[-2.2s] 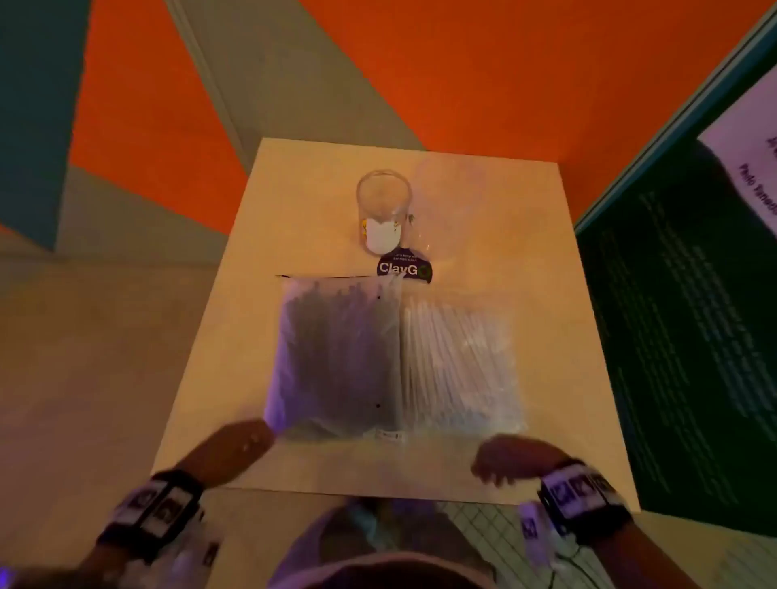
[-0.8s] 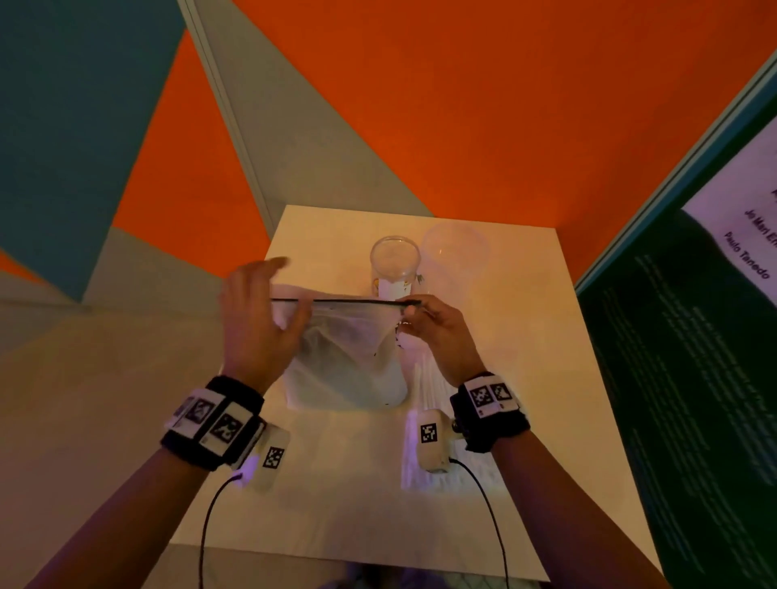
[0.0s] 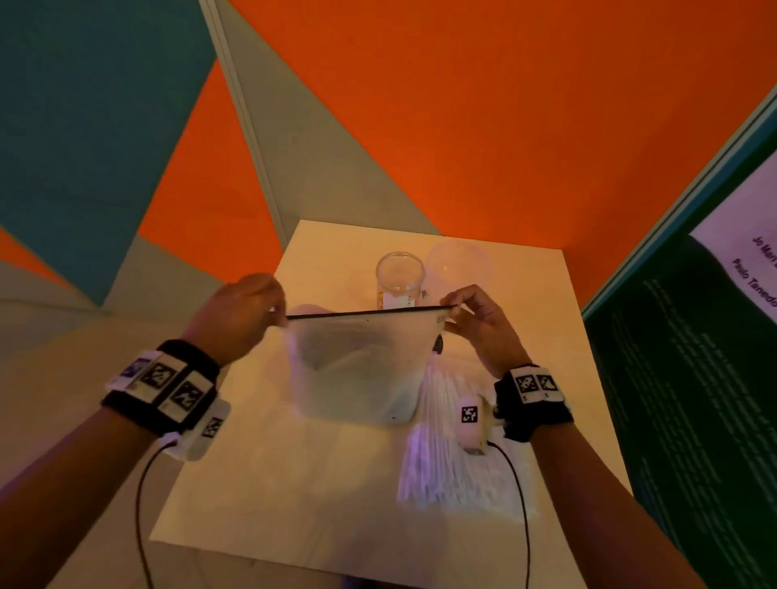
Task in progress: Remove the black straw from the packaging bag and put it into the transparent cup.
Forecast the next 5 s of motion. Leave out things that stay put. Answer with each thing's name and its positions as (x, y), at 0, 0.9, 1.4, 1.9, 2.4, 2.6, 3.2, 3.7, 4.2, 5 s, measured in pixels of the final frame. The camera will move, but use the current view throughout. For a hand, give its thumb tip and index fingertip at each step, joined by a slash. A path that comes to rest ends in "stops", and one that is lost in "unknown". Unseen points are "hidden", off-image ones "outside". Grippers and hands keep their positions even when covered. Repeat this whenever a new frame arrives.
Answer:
frosted zip bag of black straws: (361, 364) (324, 336) (367, 336) (375, 312) (377, 329) (385, 343) (383, 382) (385, 392) (387, 385) (411, 389)
clear pack of white straws: (455, 437) (455, 437) (456, 425) (361, 395) (388, 473) stops
wide translucent plastic cup: (456, 282) (456, 282) (456, 282) (456, 282) (473, 298) (502, 338) (520, 386) stops
left hand: (278, 321)/(277, 322) (324, 270)/(329, 275) (332, 277)/(356, 287) (337, 275)/(357, 276) (412, 348)/(434, 331) (418, 366)/(442, 347) (404, 405)/(434, 378) (432, 423)/(453, 403) (431, 419)/(452, 400) (527, 389)/(526, 379)
right hand: (447, 311)/(449, 310) (379, 327)/(379, 324) (448, 433)/(463, 409) (414, 363)/(418, 356) (491, 318)/(491, 317) (518, 369)/(520, 368) (414, 474)/(439, 399) (412, 423)/(411, 407) (424, 429)/(425, 424) (525, 350)/(536, 334)

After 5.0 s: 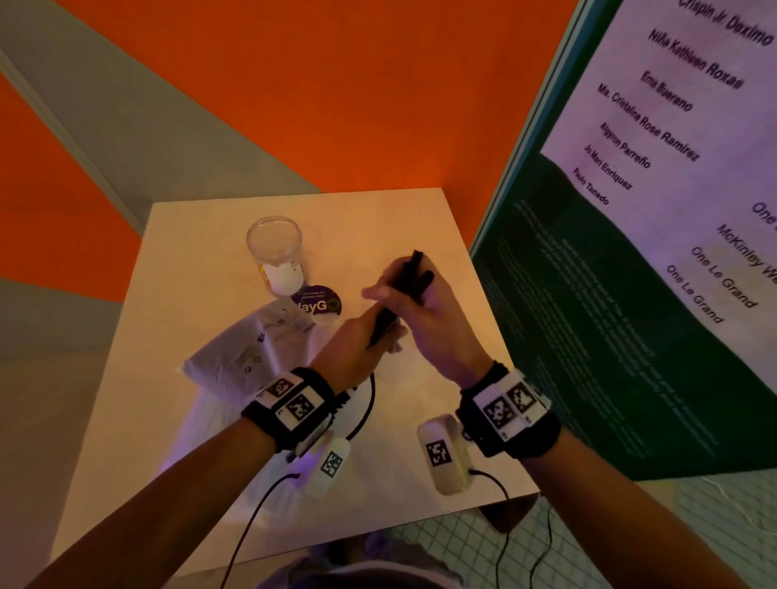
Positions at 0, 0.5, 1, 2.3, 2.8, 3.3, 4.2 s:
frosted zip bag of black straws: (267, 361) (274, 360) (271, 361) (241, 358) (244, 359) (264, 363) (270, 361)
bunch of black straws: (397, 301) (444, 306) (407, 317) stops
bunch of black straws: hidden hidden hidden hidden (333, 386) (409, 333) (453, 273)
left hand: (402, 328)/(400, 318) (363, 381)/(370, 356) (317, 371)/(335, 361) (315, 365)/(339, 352) (325, 374)/(347, 352) (396, 361)/(398, 353) (365, 377)/(367, 343)
right hand: (379, 290)/(385, 272) (451, 270)/(462, 256) (435, 280)/(441, 256) (316, 379)/(323, 364) (339, 384)/(339, 383) (411, 338)/(416, 312) (465, 233)/(488, 193)

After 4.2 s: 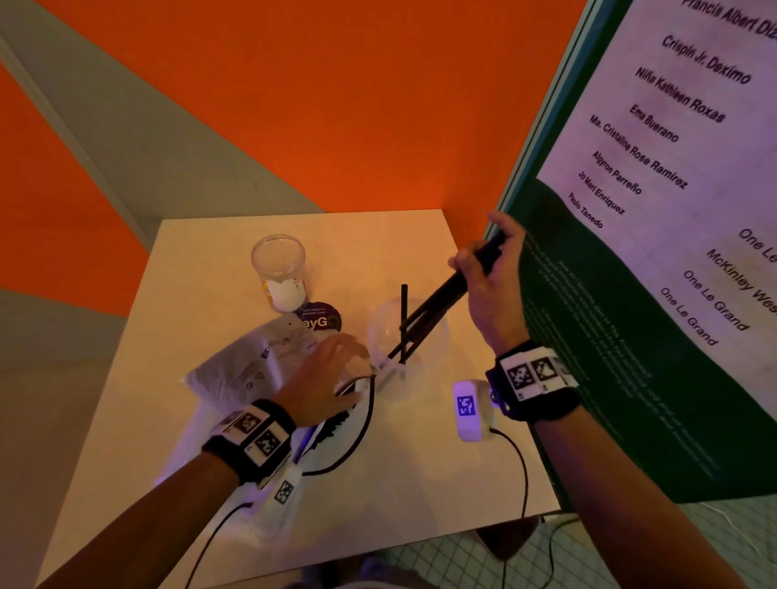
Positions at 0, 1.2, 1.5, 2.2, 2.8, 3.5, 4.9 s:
frosted zip bag of black straws: (270, 374) (252, 371) (250, 372) (258, 373) (271, 372) stops
bunch of black straws: (449, 291) (412, 337) (412, 337) (412, 337) hidden hidden hidden
bunch of black straws: hidden hidden hidden (352, 387) (401, 322) (438, 332) hidden
left hand: (363, 392)/(366, 359) (307, 382)/(331, 365) (308, 382)/(332, 366) (331, 387)/(348, 370) (397, 345)/(400, 346) (381, 359)/(387, 354) (349, 412)/(356, 349)
right hand: (461, 254)/(481, 216) (302, 398)/(310, 381) (307, 393)/(314, 386) (375, 385)/(375, 384) (406, 299)/(428, 246) (454, 289)/(459, 271) (402, 311)/(393, 306)

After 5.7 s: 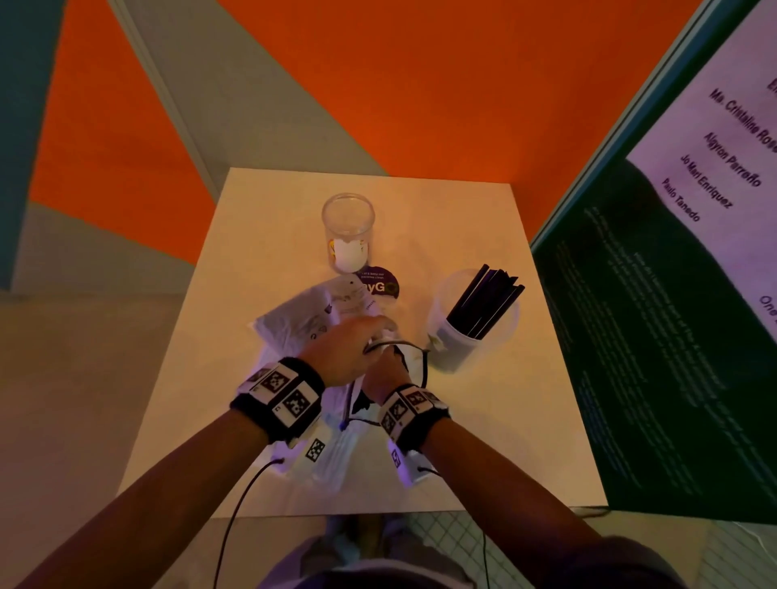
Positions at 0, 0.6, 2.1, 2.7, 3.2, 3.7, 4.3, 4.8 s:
frosted zip bag of black straws: (325, 330) (322, 328) (349, 325) (353, 324) (341, 326) (328, 324) (320, 325) (346, 331)
bunch of black straws: hidden (382, 367) (563, 258) hidden hidden hidden hidden hidden
left hand: (383, 347)/(396, 326) (380, 346)/(392, 330) (480, 321)/(475, 257) (430, 371)/(437, 361) (394, 341)/(406, 331) (396, 339)/(410, 331) (394, 342)/(409, 336) (435, 382)/(443, 339)
right hand: (365, 370)/(376, 356) (384, 379)/(392, 373) (593, 221)/(631, 195) (553, 266)/(556, 245) (391, 380)/(384, 379) (384, 394)/(394, 391) (389, 376)/(398, 375) (491, 368)/(485, 372)

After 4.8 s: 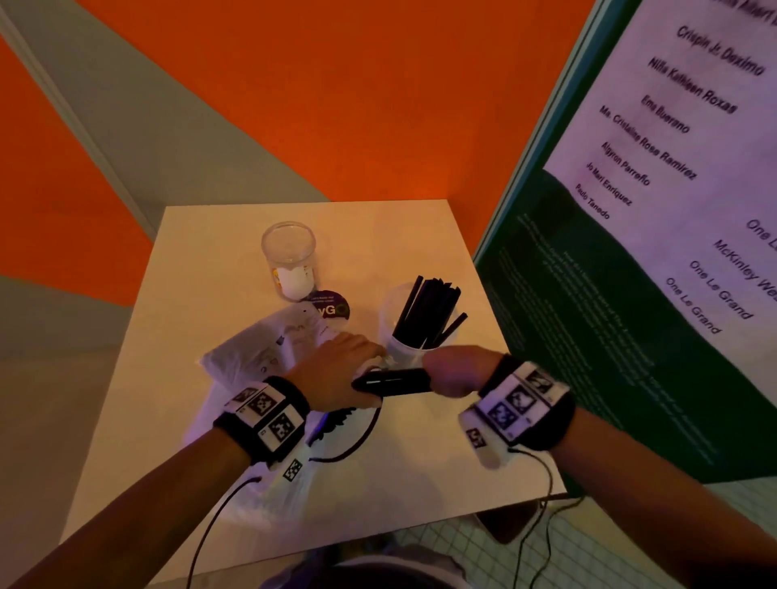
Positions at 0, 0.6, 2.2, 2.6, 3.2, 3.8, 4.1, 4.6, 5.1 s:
frosted zip bag of black straws: (279, 358) (311, 357) (282, 359) (271, 358) (272, 360) (282, 360) stops
bunch of black straws: (398, 381) (431, 315) hidden hidden hidden hidden hidden hidden hidden
bunch of black straws: hidden hidden hidden hidden hidden (398, 374) (427, 339) (478, 273) hidden
left hand: (382, 397)/(387, 353) (423, 336)/(425, 336) (324, 383)/(352, 360) (324, 374)/(350, 361) (323, 377)/(349, 362) (376, 398)/(381, 351) (409, 362)/(416, 352) (436, 341)/(418, 291) (420, 340)/(387, 286)
right hand: (432, 375)/(426, 380) (446, 268)/(431, 267) (355, 402)/(352, 409) (314, 387)/(317, 376) (353, 396)/(366, 392) (433, 373)/(440, 378) (444, 332)/(440, 304) (506, 235)/(533, 207) (425, 309)/(460, 271)

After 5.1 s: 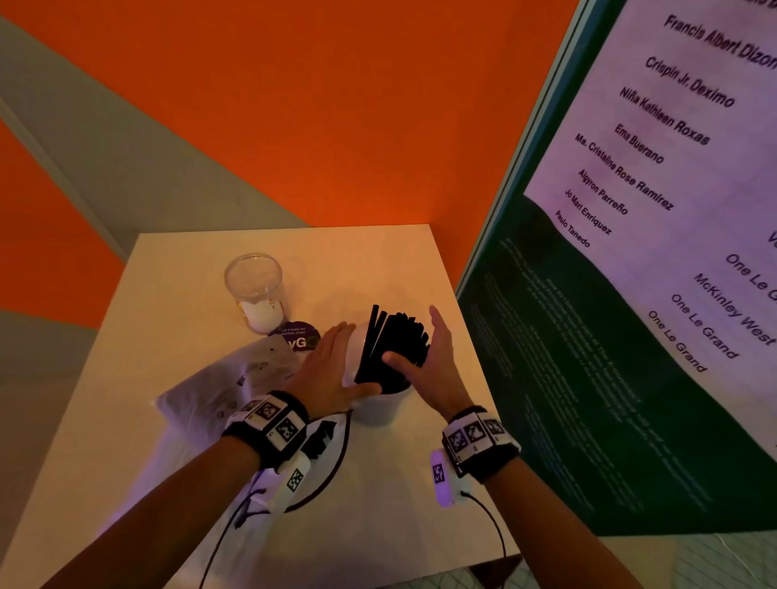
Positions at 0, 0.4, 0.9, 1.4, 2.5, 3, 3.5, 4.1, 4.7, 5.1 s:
frosted zip bag of black straws: (243, 396) (243, 396) (243, 396) (243, 396) (215, 414) (214, 414) (235, 412) (235, 412) (236, 413) (229, 417)
bunch of black straws: hidden hidden hidden hidden hidden (309, 441) (387, 402) (405, 342) hidden hidden
left hand: (380, 385)/(350, 324) (386, 383)/(368, 330) (384, 383)/(355, 335) (371, 401)/(345, 329) (282, 428)/(296, 406) (305, 446)/(317, 406) (373, 416)/(380, 401) (406, 373)/(398, 334) (323, 433)/(325, 443) (277, 436)/(297, 426)
right hand: (384, 352)/(427, 308) (334, 335)/(347, 302) (375, 307)/(373, 301) (364, 318)/(366, 298) (282, 441)/(288, 419) (335, 456)/(338, 471) (390, 349)/(386, 348) (403, 332)/(414, 310) (427, 314)/(420, 299) (334, 417)/(316, 425)

